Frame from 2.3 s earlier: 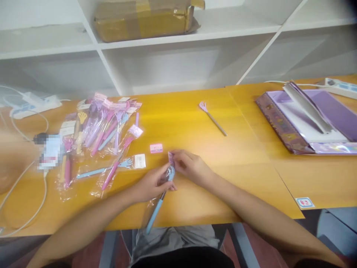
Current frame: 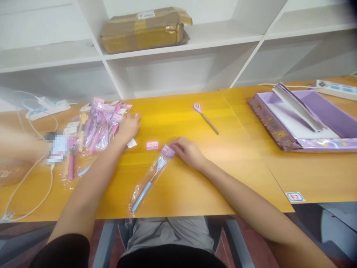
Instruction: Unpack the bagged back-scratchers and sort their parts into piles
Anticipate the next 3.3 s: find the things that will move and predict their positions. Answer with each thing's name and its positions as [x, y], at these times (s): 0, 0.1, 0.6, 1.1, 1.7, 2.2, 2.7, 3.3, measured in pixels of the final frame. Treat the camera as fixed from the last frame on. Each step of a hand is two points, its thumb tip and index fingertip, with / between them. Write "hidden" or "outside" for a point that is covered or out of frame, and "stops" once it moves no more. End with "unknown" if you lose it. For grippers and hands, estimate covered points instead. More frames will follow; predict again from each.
blue back-scratcher: [153, 176] [153, 177] [157, 172] [153, 178] [151, 179] [151, 179] [151, 178] [161, 170]
blue handle sleeve: [141, 197] [141, 198] [146, 190] [138, 200] [135, 201] [136, 201] [137, 199] [150, 192]
clear plastic bag: [148, 185] [147, 185] [151, 181] [145, 188] [143, 191] [143, 190] [145, 187] [157, 178]
purple header card: [168, 152] [168, 153] [172, 147] [169, 154] [167, 154] [167, 155] [179, 140] [150, 148]
pink handle sleeve: [137, 117] [139, 118] [152, 125] stops
left hand: [139, 123]/[140, 117] [142, 123]/[145, 119] [166, 146]/[163, 138] [165, 168]/[170, 159] [166, 165]/[169, 157] [166, 167]/[169, 154] [166, 165]/[168, 162] [168, 173]/[168, 168]
right hand: [172, 145]/[170, 147] [173, 146]/[169, 147] [177, 139]/[175, 139] [174, 148]/[173, 151] [167, 161]/[171, 143] [171, 153]/[172, 153] [180, 138]/[184, 141] [173, 143]/[177, 143]

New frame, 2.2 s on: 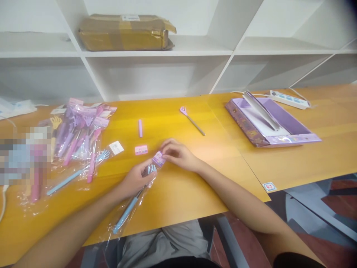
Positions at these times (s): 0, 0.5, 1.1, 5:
blue back-scratcher: [142, 188] [142, 186] [153, 176] [148, 167]
blue handle sleeve: [126, 216] [127, 213] [142, 203] [135, 192]
clear plastic bag: [134, 201] [136, 198] [149, 186] [150, 165]
purple header card: [159, 159] [170, 142] [145, 167] [145, 167]
left hand: [159, 172]/[161, 158] [158, 170]/[160, 167] [161, 178]/[159, 173] [152, 172]/[154, 174]
right hand: [163, 156]/[163, 157] [172, 140]/[174, 143] [165, 146]/[168, 146] [215, 195]/[208, 189]

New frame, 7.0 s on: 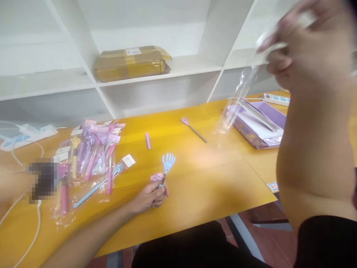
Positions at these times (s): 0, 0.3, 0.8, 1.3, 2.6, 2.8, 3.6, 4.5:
blue back-scratcher: [165, 175] [161, 167] [163, 167] [168, 165] [184, 156] [185, 152] [187, 135] [214, 126]
blue handle sleeve: [159, 190] [158, 186] [157, 186] [155, 186] [167, 192] hidden hidden [134, 133]
clear plastic bag: [240, 93] [219, 124] stops
left hand: [164, 187]/[165, 195] [159, 179]/[165, 187] [158, 178]/[166, 186] [161, 175]/[166, 181] [182, 199]/[163, 202] unknown
right hand: [261, 39]/[266, 66] [212, 108]/[210, 110] [195, 127]/[197, 123] [190, 133]/[189, 132] [186, 146]/[186, 147] [205, 112]/[187, 117] [163, 153]/[167, 155] [192, 125]/[192, 124]

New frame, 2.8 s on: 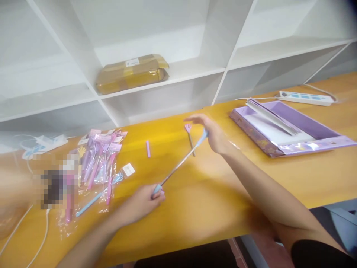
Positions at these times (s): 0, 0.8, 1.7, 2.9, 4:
blue back-scratcher: [176, 169] [178, 152] [204, 146] [179, 157] [179, 157]
blue handle sleeve: hidden hidden [133, 143] [145, 149] [145, 149]
clear plastic bag: hidden hidden hidden [92, 160] [87, 155]
right hand: [199, 125]/[183, 128] [162, 164]/[167, 166] [192, 134]/[193, 132] [196, 137]/[193, 131] [192, 133]/[190, 129]

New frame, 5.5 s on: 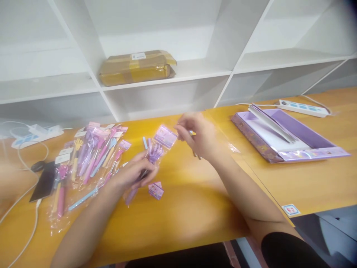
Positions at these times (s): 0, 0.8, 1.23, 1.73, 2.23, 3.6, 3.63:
purple back-scratcher: [145, 171] [135, 165] [156, 163] [180, 161] [198, 177] [192, 184] [193, 185]
clear plastic bag: [148, 165] [139, 160] [160, 155] [185, 149] [263, 104] [216, 144] [216, 144]
purple header card: [166, 136] [169, 129] [157, 190] [157, 190] hidden hidden hidden
left hand: [154, 168]/[159, 162] [143, 163]/[153, 152] unknown
right hand: [178, 127]/[178, 127] [175, 123]/[174, 127] [158, 181]/[160, 180] [197, 112]/[188, 122] [255, 68]/[246, 91] [158, 185]/[188, 188] [158, 186]/[189, 189]

